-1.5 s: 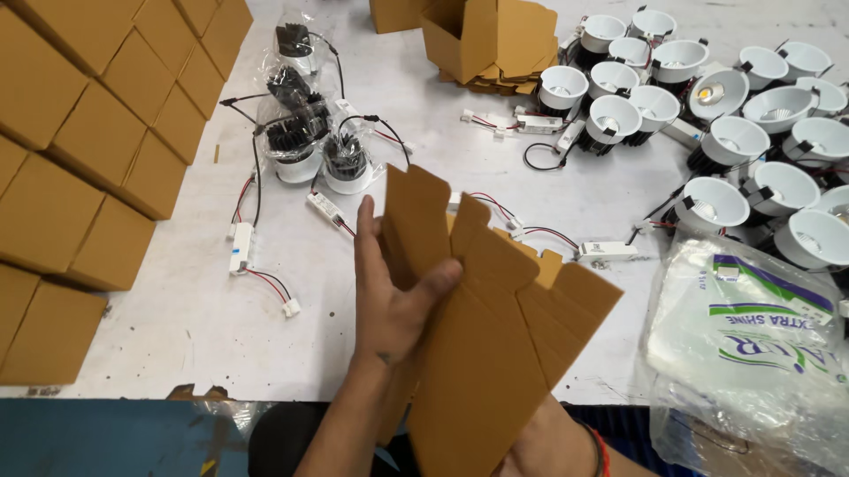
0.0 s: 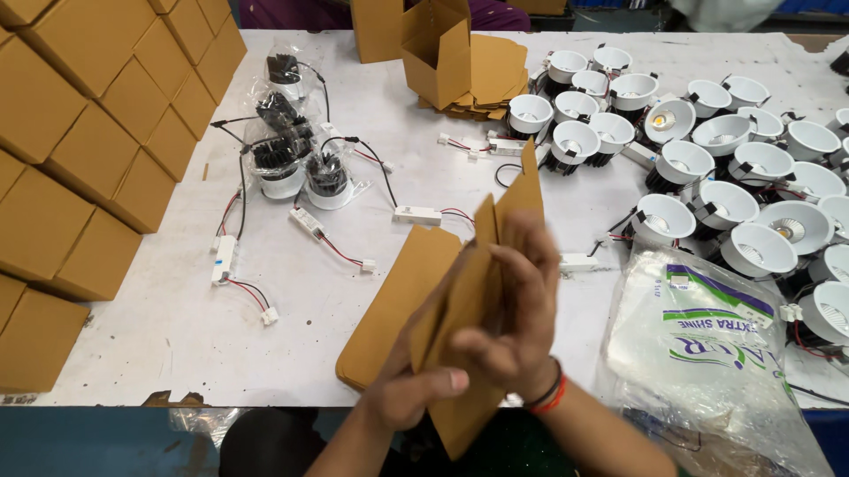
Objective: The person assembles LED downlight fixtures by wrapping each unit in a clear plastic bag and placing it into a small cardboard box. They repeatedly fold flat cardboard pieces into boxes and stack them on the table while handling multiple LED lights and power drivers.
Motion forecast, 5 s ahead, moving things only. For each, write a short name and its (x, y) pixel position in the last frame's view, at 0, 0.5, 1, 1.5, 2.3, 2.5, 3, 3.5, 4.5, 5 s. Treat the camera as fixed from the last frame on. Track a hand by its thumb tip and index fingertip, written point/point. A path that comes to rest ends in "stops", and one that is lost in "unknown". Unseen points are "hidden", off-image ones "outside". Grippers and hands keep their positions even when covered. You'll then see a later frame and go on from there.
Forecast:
brown folding cardboard box: (475, 311) (515, 338) (572, 348) (535, 340) (551, 295) (540, 318) (489, 257) (464, 264) (493, 323) (482, 318)
left hand: (449, 381)/(466, 285) (457, 339)/(512, 235) (542, 328)/(490, 222) (514, 339)/(485, 359) (538, 438)/(507, 276) (512, 418)/(494, 303) (483, 364)/(437, 277) (459, 317)/(418, 270) (472, 315)/(470, 300) (463, 333)/(466, 306)
right hand: (461, 326)/(502, 247) (530, 370)/(525, 368) (711, 363)/(574, 346) (609, 410)/(546, 366) (668, 383)/(574, 298) (637, 409)/(553, 322) (549, 312)/(543, 160) (494, 313)/(516, 244) (551, 306)/(517, 314) (519, 322)/(510, 302)

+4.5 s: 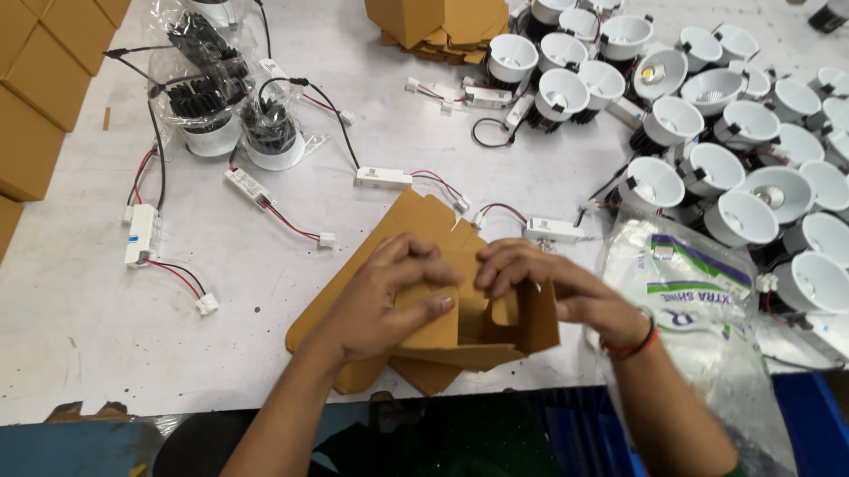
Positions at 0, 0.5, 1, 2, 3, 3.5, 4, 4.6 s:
brown folding cardboard box: (471, 315) (448, 307) (449, 306) (430, 247) (372, 75) (308, 37) stops
brown folding cardboard box: (398, 252) (398, 252) (398, 252) (398, 252) (398, 252) (409, 292) (425, 294) (373, 364)
left hand: (446, 306)/(444, 287) (437, 334)/(440, 298) (429, 314)/(406, 237) (432, 340)/(370, 217) (369, 230)/(294, 168) (366, 265)/(340, 245) (389, 240)/(335, 207) (345, 249)/(324, 204)
right hand: (541, 303)/(499, 305) (501, 315)/(491, 291) (470, 313)/(479, 263) (467, 301)/(459, 285) (419, 90)/(389, 75) (499, 264)/(507, 251) (511, 293)/(523, 280) outside/(394, 324)

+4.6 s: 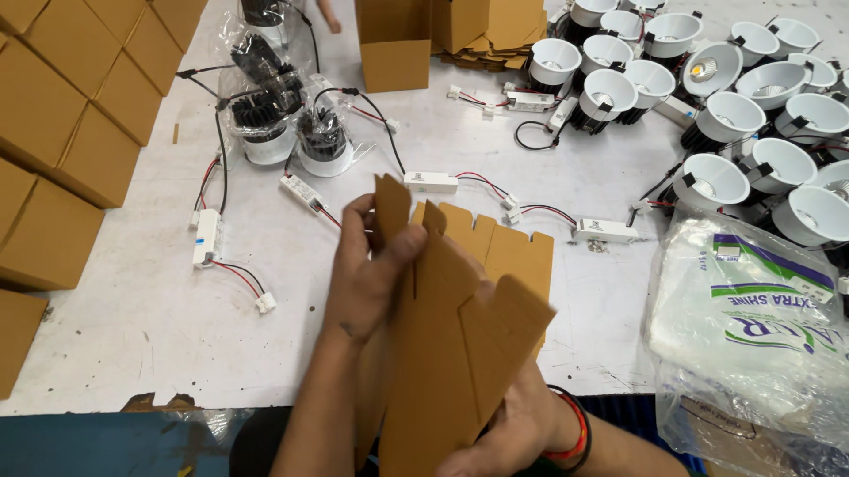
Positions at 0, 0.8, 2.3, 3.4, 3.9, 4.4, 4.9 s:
brown folding cardboard box: (444, 338) (457, 292) (628, 331) (520, 261) (507, 263) (491, 227) (497, 253)
left hand: (415, 234)/(389, 198) (345, 320)/(415, 232) (564, 445)/(538, 276) (476, 296)/(438, 222) (468, 323)/(420, 248) (477, 214)/(454, 210) (487, 258)/(469, 213)
right hand: (446, 474)/(464, 300) (507, 215)/(540, 143) (637, 297)/(625, 272) (535, 282)/(553, 211) (574, 290)/(567, 234) (539, 186)/(519, 186) (518, 241)/(500, 199)

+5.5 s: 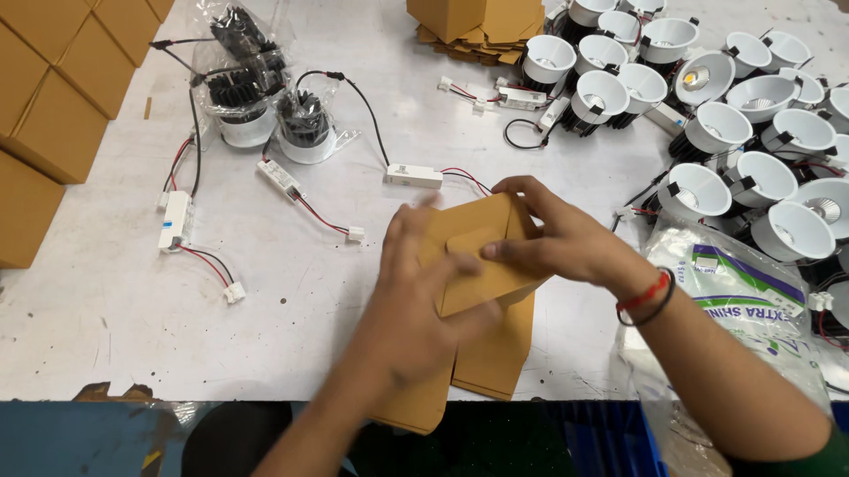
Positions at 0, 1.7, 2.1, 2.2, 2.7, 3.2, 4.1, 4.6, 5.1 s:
brown folding cardboard box: (480, 254) (451, 216) (414, 37) (393, 56) (386, 27) stops
brown folding cardboard box: (471, 347) (471, 347) (471, 347) (471, 347) (450, 306) (451, 305) (363, 270) (456, 328) (496, 377)
stack of flat cardboard blanks: (471, 351) (471, 351) (471, 351) (471, 351) (448, 313) (450, 316) (461, 422) stops
left hand: (475, 294)/(466, 251) (407, 266)/(344, 208) (382, 248)/(351, 220) (389, 258)/(371, 241) (419, 279)/(389, 262) (419, 267)/(393, 272) (366, 230)/(293, 222) (397, 251)/(312, 174) (456, 272)/(402, 184)
right hand: (488, 248)/(499, 194) (471, 261)/(451, 254) (457, 32)/(464, 33) (463, 81)/(468, 77) (525, 301)/(529, 295) (539, 265)/(532, 273) (413, 246)/(434, 223) (519, 397)/(485, 299) (478, 381)/(497, 255)

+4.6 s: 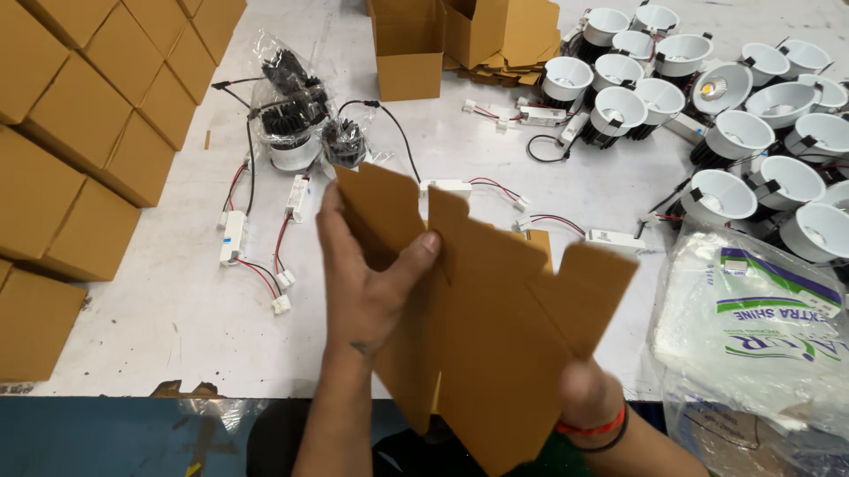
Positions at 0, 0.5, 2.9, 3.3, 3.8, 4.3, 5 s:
brown folding cardboard box: (478, 318) (610, 451) hidden (538, 224) (591, 242) (516, 254) (500, 284)
left hand: (428, 235)/(352, 173) (480, 249)/(430, 179) (410, 178)/(343, 157) (442, 281)/(390, 199) (508, 322)/(462, 226) (506, 296)/(453, 237) (451, 314)/(453, 262)
right hand: (539, 363)/(505, 285) (504, 334)/(517, 223) (530, 271)/(511, 182) (550, 287)/(583, 178) (599, 310)/(611, 165) (561, 291)/(540, 224) (588, 297)/(550, 282)

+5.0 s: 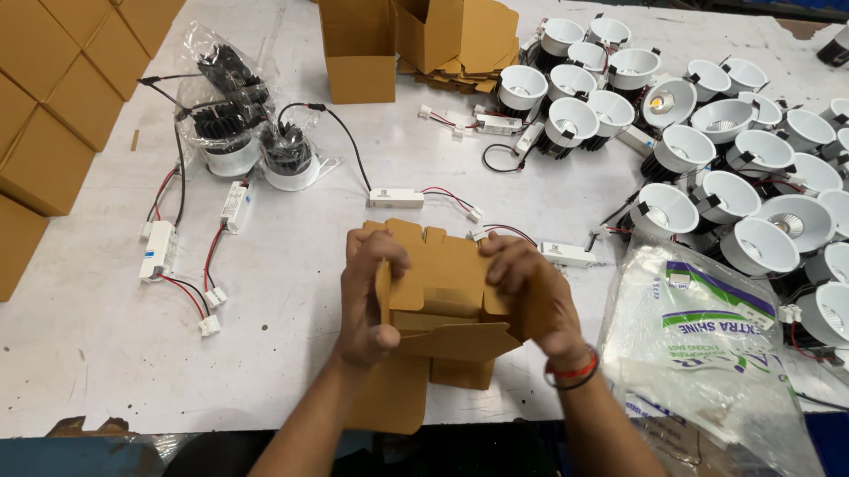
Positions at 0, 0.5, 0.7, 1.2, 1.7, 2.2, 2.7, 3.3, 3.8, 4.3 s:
brown folding cardboard box: (444, 302) (446, 300) (442, 299) (441, 284) (438, 257) (410, 214) (394, 210) (330, 53) (336, 60) (336, 60)
brown folding cardboard box: (411, 374) (411, 374) (411, 374) (411, 374) (411, 374) (411, 374) (411, 374) (411, 374) (343, 308) (360, 303)
left hand: (401, 330)/(407, 272) (438, 287)/(434, 276) (421, 265)/(429, 260) (459, 341)/(439, 290) (403, 292)/(386, 276) (386, 273)/(367, 263) (353, 250)/(337, 234) (334, 272)/(320, 261) (361, 274)/(328, 264) (366, 266)/(340, 258)
right hand: (543, 307)/(507, 291) (488, 301)/(478, 287) (471, 292)/(495, 275) (465, 288)/(491, 234) (485, 315)/(505, 320) (414, 226)/(419, 226) (428, 258)/(408, 250) (433, 97)/(434, 94) (457, 268)/(469, 259) (489, 264)/(485, 264)

